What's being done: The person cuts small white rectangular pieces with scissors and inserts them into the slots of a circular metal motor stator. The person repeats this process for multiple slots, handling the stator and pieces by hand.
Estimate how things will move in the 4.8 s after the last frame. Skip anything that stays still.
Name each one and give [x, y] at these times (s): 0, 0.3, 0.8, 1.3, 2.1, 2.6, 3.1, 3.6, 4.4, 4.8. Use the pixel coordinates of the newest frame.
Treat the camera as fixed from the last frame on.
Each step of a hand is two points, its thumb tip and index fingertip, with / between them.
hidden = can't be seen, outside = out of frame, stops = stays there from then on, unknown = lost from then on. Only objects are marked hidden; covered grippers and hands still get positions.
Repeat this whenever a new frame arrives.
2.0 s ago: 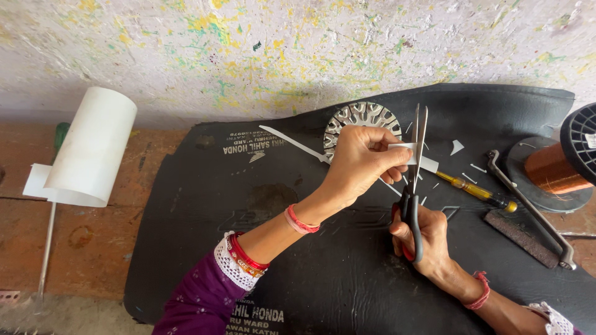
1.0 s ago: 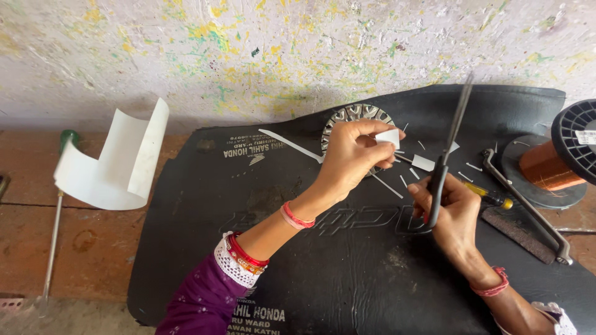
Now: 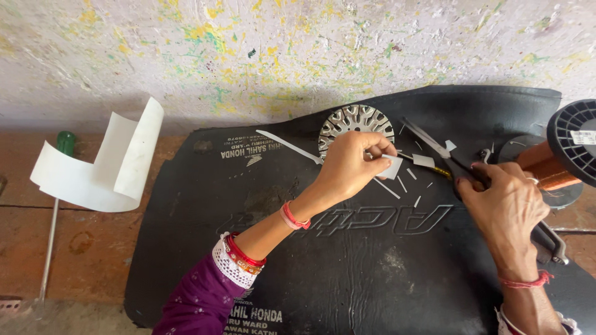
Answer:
small white rectangular paper piece: [390, 167] [385, 180] [350, 192] [349, 197] [350, 195] [347, 201] hidden hidden [351, 201] [354, 198]
left hand: [388, 161]/[392, 157] [382, 175]/[386, 168] [348, 188]/[346, 182] [345, 198]/[343, 189] [345, 195]/[343, 193] [339, 196]/[337, 199] [343, 199]/[340, 201] [339, 207]/[341, 201] [339, 198]/[345, 196] [340, 195]/[344, 192]
right hand: [463, 181]/[477, 166] [431, 175]/[436, 166] [354, 204]/[353, 178] [355, 206]/[350, 184] [355, 204]/[352, 182] [353, 207]/[350, 188] [358, 204]/[350, 191] [364, 205]/[352, 190] [359, 206]/[353, 191] [365, 197]/[371, 169]

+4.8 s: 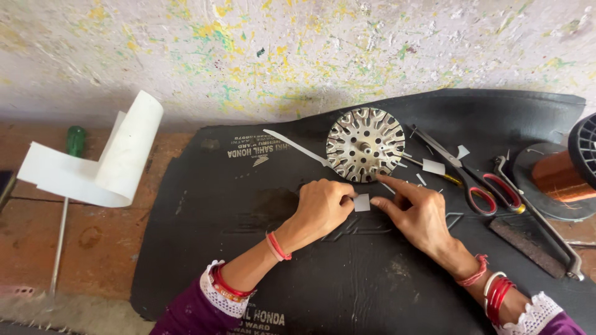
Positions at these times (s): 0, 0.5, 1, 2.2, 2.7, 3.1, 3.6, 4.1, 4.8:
left hand: [348, 199]/[353, 197] [349, 189]/[350, 185] [356, 193]/[357, 186] [357, 201]/[357, 196] [357, 202]/[355, 194] [356, 201]/[354, 196] [357, 200]/[355, 197] [361, 209]/[357, 195] [361, 214]/[357, 204]
right hand: [374, 203]/[381, 175] [364, 211]/[369, 194] [375, 203]/[382, 185] [368, 209]/[364, 192] [369, 208]/[370, 191] [368, 210]/[367, 191] [369, 216]/[364, 190] stops

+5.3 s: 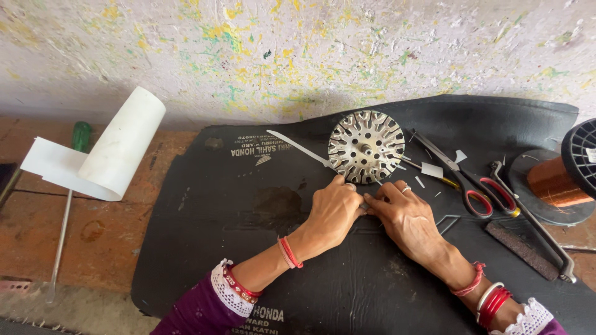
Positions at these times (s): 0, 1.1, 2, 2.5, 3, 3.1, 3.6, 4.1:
small white rectangular paper piece: [363, 206] [365, 202] [371, 209] [370, 206] [371, 204] stops
left hand: [362, 213]/[355, 206] [363, 207]/[360, 199] [367, 205]/[368, 201] [366, 197]/[367, 194] [367, 198]/[370, 198] [365, 199]/[367, 198] [369, 200]/[368, 198] [370, 195]/[370, 193]
right hand: [371, 212]/[367, 197] [371, 210]/[368, 190] [380, 205]/[380, 196] [378, 205]/[374, 196] [380, 202]/[378, 194] [381, 201]/[377, 193] [378, 198]/[377, 193] [382, 195]/[381, 193]

